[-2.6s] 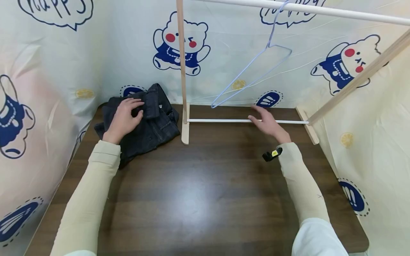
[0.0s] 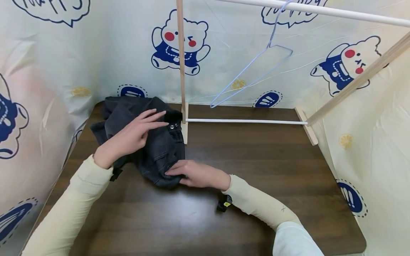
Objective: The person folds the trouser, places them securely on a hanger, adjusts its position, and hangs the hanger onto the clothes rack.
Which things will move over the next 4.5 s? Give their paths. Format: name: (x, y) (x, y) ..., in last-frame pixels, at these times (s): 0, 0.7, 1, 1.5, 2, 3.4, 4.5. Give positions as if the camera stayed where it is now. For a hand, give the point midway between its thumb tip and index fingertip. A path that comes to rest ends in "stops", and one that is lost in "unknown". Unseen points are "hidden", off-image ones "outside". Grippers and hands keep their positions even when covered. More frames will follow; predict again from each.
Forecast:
dark gray denim trousers: (151, 142) (149, 147) (148, 147) (148, 146) (143, 153) (153, 156) (169, 160)
left hand: (151, 128) (142, 140) (137, 143) (114, 141) (109, 171) (117, 137) (137, 150)
right hand: (166, 177) (173, 132) (166, 141) (181, 126) (175, 154) (175, 130) (209, 145)

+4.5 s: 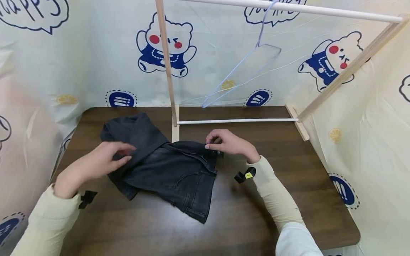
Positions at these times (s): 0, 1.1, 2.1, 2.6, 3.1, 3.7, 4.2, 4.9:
dark gray denim trousers: (160, 165) (161, 168) (180, 144) (180, 145) (183, 150) (185, 152) (189, 149) (186, 154)
left hand: (127, 156) (137, 133) (113, 168) (131, 144) (185, 127) (178, 137) (170, 139) (158, 150)
right hand: (200, 147) (202, 147) (243, 119) (241, 133) (240, 142) (243, 131) (252, 115) (234, 126)

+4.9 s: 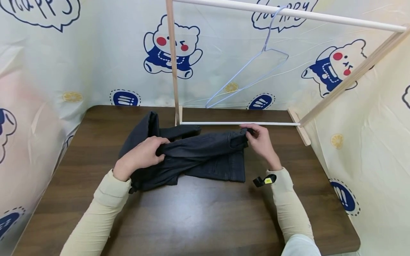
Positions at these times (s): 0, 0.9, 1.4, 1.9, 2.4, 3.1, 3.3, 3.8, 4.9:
dark gray denim trousers: (189, 155) (193, 147) (201, 141) (198, 150) (207, 153) (209, 157) (207, 161) (203, 167) (214, 166)
left hand: (161, 150) (147, 127) (159, 132) (148, 151) (136, 150) (151, 150) (157, 161) (149, 176) (140, 152)
right hand: (238, 129) (254, 119) (270, 104) (254, 124) (270, 119) (266, 117) (259, 122) (255, 142) (287, 125)

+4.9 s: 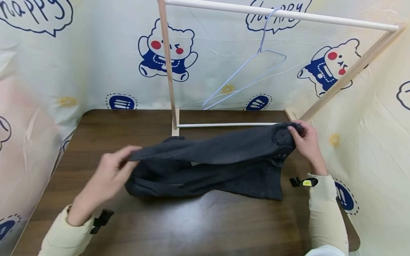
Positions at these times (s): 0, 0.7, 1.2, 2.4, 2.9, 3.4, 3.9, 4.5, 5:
dark gray denim trousers: (211, 169) (208, 172) (209, 174) (202, 182) (212, 186) (216, 185) stops
left hand: (136, 156) (148, 183) (116, 166) (137, 178) (130, 180) (119, 159) (103, 155) (111, 155) (96, 158)
right hand: (284, 126) (268, 159) (283, 142) (287, 145) (299, 142) (308, 138) (309, 138) (298, 141) (302, 143)

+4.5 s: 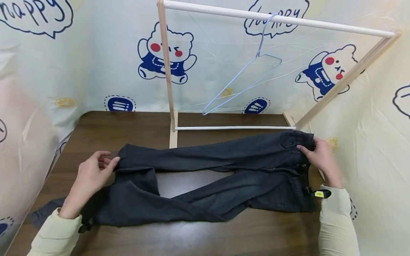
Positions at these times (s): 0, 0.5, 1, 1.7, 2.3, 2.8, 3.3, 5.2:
dark gray denim trousers: (215, 188) (214, 189) (214, 188) (212, 188) (214, 189) (210, 188) (208, 171) (209, 167)
left hand: (108, 157) (92, 160) (74, 146) (84, 145) (70, 156) (86, 172) (42, 159) (63, 171)
right hand: (296, 144) (300, 146) (308, 145) (309, 145) (312, 149) (304, 148) (321, 148) (316, 149)

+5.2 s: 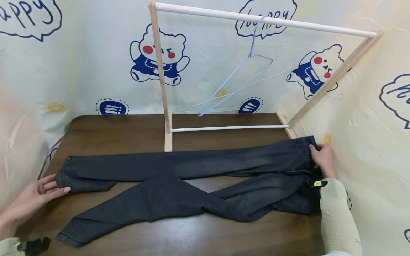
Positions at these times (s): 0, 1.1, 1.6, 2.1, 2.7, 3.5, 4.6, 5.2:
dark gray denim trousers: (205, 168) (204, 164) (205, 163) (204, 152) (205, 154) (206, 156) stops
left hand: (54, 178) (53, 169) unknown
right hand: (308, 146) (308, 138) (305, 137) (305, 127) (255, 144) (227, 166) (208, 181) (197, 193)

